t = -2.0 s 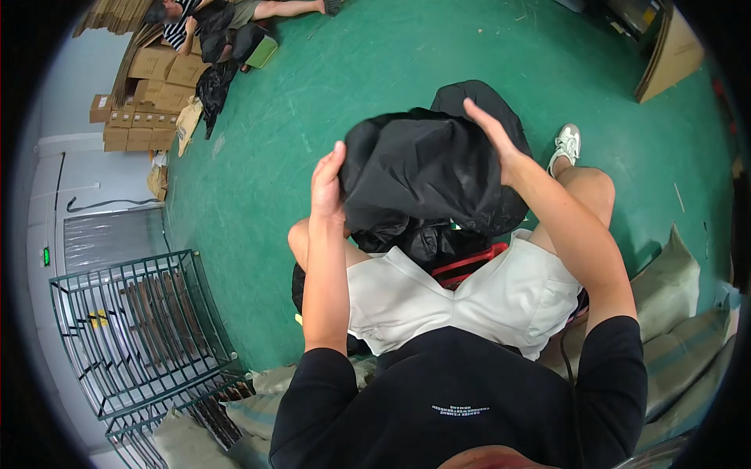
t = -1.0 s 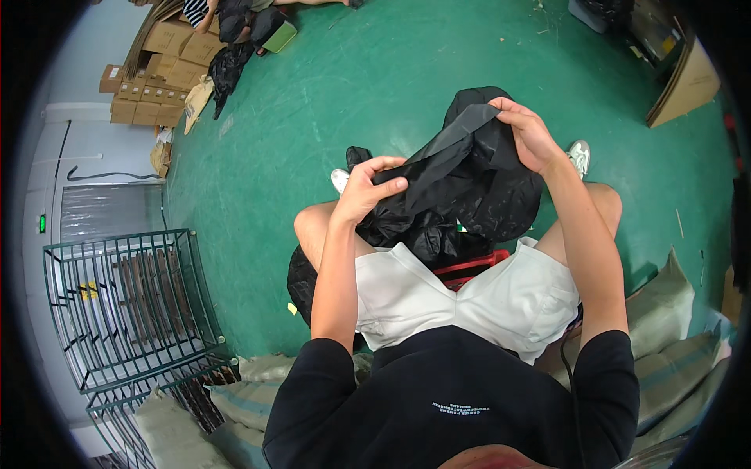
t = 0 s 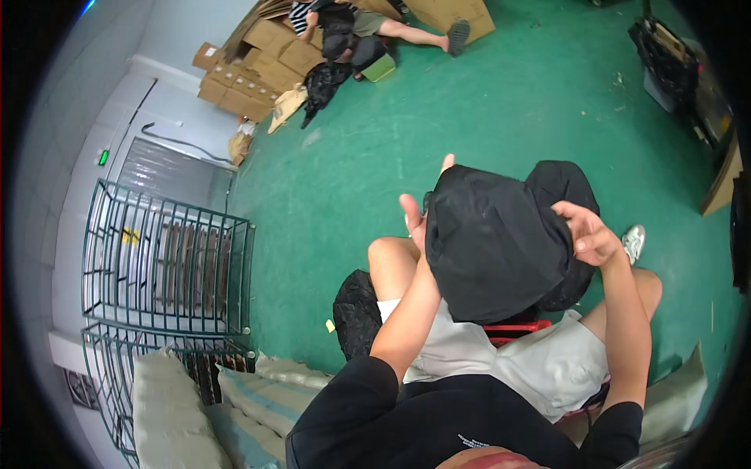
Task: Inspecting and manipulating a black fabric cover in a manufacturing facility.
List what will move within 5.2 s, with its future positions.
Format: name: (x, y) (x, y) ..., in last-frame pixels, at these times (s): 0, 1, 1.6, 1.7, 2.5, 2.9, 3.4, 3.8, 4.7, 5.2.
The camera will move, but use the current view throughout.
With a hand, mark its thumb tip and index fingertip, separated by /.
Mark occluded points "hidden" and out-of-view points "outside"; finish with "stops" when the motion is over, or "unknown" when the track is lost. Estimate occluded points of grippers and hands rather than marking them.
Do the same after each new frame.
black fabric cover: (495, 240) (528, 219) (537, 235) (542, 228) (569, 121) (561, 209) (555, 231) (557, 231) stops
left hand: (400, 204)/(452, 168) (469, 223)/(485, 209) (494, 227)/(480, 210) (496, 227)/(485, 207) (516, 116)/(511, 97) (523, 213)/(524, 205) (524, 246)/(510, 236) (527, 251)/(510, 236) (504, 299)/(502, 287) (507, 289)/(509, 282)
right hand: (579, 249)/(542, 214) (570, 203)/(553, 195) (572, 194)/(566, 181) (573, 194)/(567, 178) (610, 129)/(606, 123) (593, 242)/(599, 241) (586, 277)/(598, 284) (584, 278)/(598, 285) (570, 254)/(578, 240) (561, 242)/(564, 224)

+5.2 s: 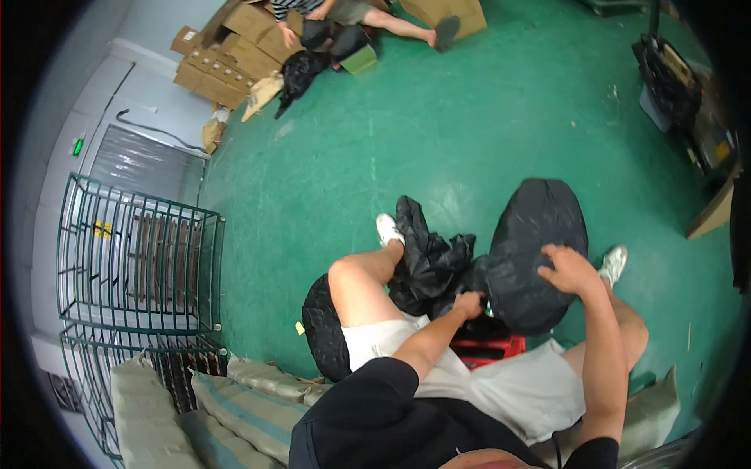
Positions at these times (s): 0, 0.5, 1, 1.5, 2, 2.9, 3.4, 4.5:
black fabric cover: (469, 319) (450, 306) (454, 251) (502, 227) (495, 220) (453, 274) (463, 287) (489, 265)
left hand: (481, 304)/(484, 296) (444, 271)/(442, 268) (396, 250)/(417, 243) (444, 249)/(447, 247) (466, 252)/(461, 236) (415, 247)/(416, 233) (473, 272)/(470, 255) (445, 243)/(448, 241)
right hand: (543, 272)/(547, 252) (527, 269)/(532, 252) (507, 264)/(498, 235) (517, 231)/(516, 218) (528, 220)/(522, 226) (542, 228)/(551, 214) (497, 274)/(494, 270) (524, 250)/(518, 241)

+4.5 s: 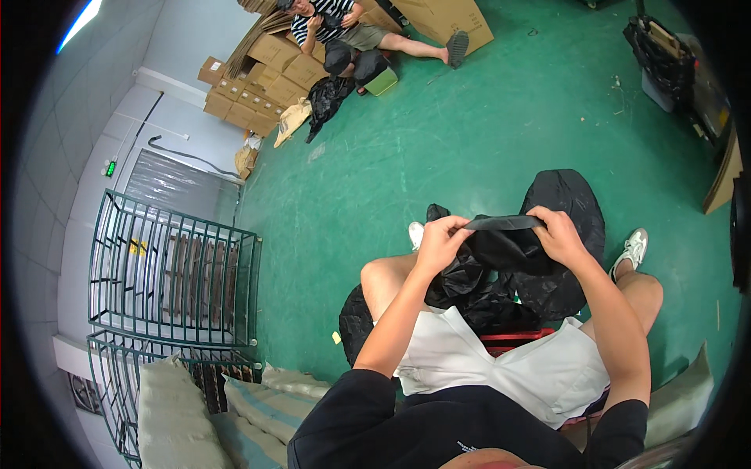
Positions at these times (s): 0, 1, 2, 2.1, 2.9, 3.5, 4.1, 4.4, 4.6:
black fabric cover: (507, 244) (527, 250) (526, 237) (516, 237) (542, 238) (513, 211) (512, 203) (521, 204) (529, 185)
left hand: (466, 227)/(469, 226) (474, 232)/(479, 228) (455, 219)/(474, 214) (448, 216)/(467, 211) (475, 219)/(502, 220) (441, 216)/(462, 207) (462, 201)/(477, 190) (462, 173)/(479, 167) (472, 151)/(486, 149)
right hand: (537, 227)/(531, 219) (543, 214)/(534, 213) (571, 183)/(553, 192) (565, 189)/(551, 199) (587, 169)/(573, 164) (581, 183)/(569, 162) (566, 188)/(558, 185) (576, 175)/(570, 169) (581, 157)/(571, 154)

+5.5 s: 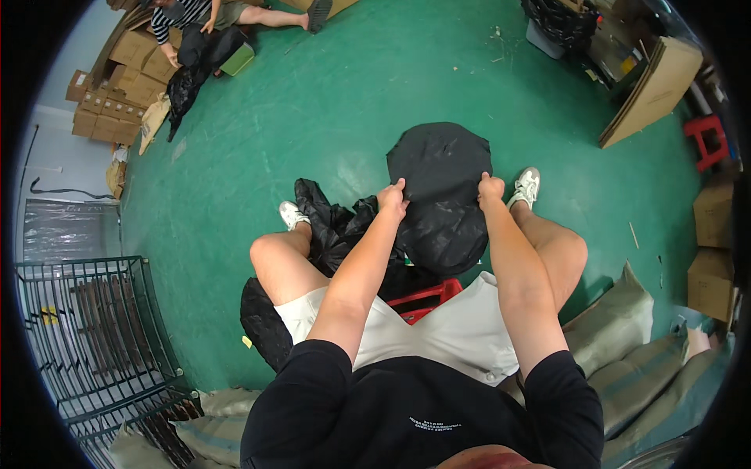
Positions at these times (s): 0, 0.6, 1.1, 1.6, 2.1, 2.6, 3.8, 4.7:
black fabric cover: (440, 170) (434, 184) (431, 197) (434, 188) stops
black fabric cover: hidden hidden hidden (410, 277) (405, 280) (370, 272) (365, 221) (346, 258)
left hand: (402, 176)/(400, 180) (407, 222)/(404, 230) (425, 232)/(419, 238) (412, 254)/(412, 259) (424, 279)/(413, 256) (363, 245)/(360, 246) (354, 240)/(344, 217) (281, 238)/(311, 211)
right hand: (481, 171)/(483, 177) (487, 210)/(493, 216) (476, 216)/(484, 218) (494, 194)/(500, 191) (453, 167)/(456, 160) (426, 200)/(430, 193) (381, 263)/(372, 260) (392, 210)/(372, 235)

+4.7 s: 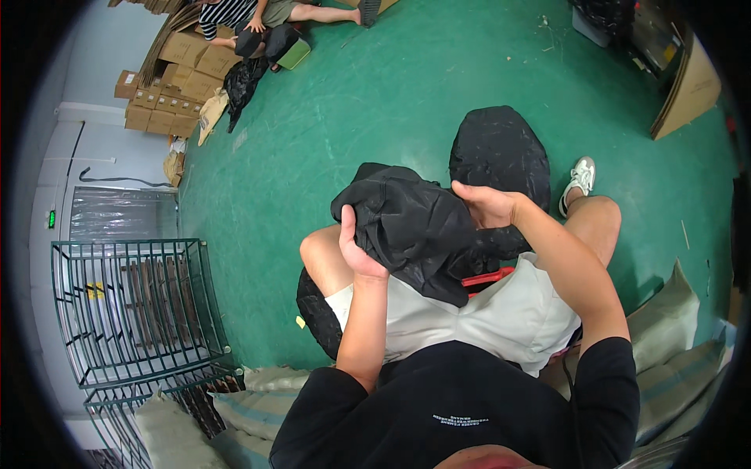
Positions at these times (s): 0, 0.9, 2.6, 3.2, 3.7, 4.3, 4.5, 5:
black fabric cover: (407, 229) (461, 255) (450, 252) (455, 204) (503, 222) (459, 204) (471, 205) (498, 168)
left hand: (345, 207)/(376, 182) (399, 214)/(410, 216) (429, 242)/(431, 238) (388, 171)/(390, 143) (464, 192)/(478, 186) (399, 175)/(416, 168) (419, 180)/(436, 171) (432, 204)/(465, 181)
right hand: (452, 183)/(432, 210) (502, 210)/(462, 186) (461, 234)/(453, 226) (561, 233)/(497, 201) (524, 142)/(514, 150) (548, 226)/(509, 192) (528, 204)/(505, 172) (553, 144)/(538, 131)

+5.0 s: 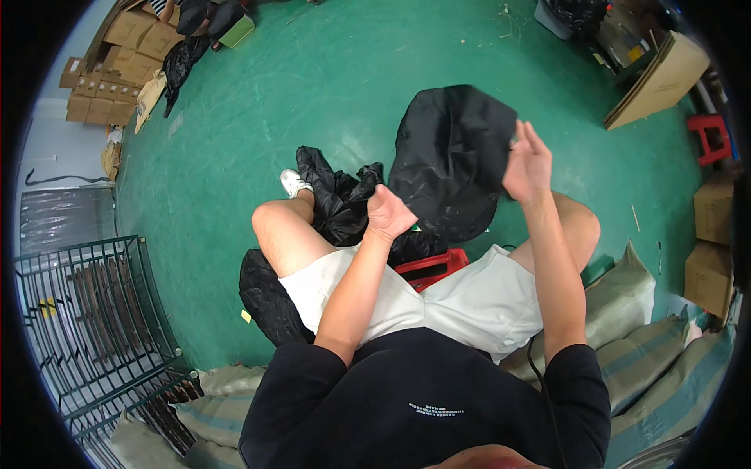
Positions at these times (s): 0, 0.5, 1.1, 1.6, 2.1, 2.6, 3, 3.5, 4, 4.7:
black fabric cover: (455, 150) (430, 197) (448, 113) (446, 84) (451, 142) (453, 164) stops
black fabric cover: hidden hidden hidden hidden hidden hidden (397, 220) (401, 230) (400, 230) (390, 206)
left hand: (384, 189)/(419, 163) (395, 173)/(416, 166) (419, 82)/(427, 78) (407, 85)/(409, 87) (412, 137)/(408, 145) (421, 177)/(405, 181) (429, 199)/(422, 209) (404, 236)/(398, 234) (392, 232)/(387, 230) (381, 183)/(378, 183)
right hand: (517, 128)/(500, 115) (464, 167)/(458, 161) (493, 80)/(480, 80) (498, 83)/(494, 84) (499, 137)/(499, 143) (501, 172)/(507, 182) (501, 176)/(510, 182) (447, 189)/(455, 159) unknown

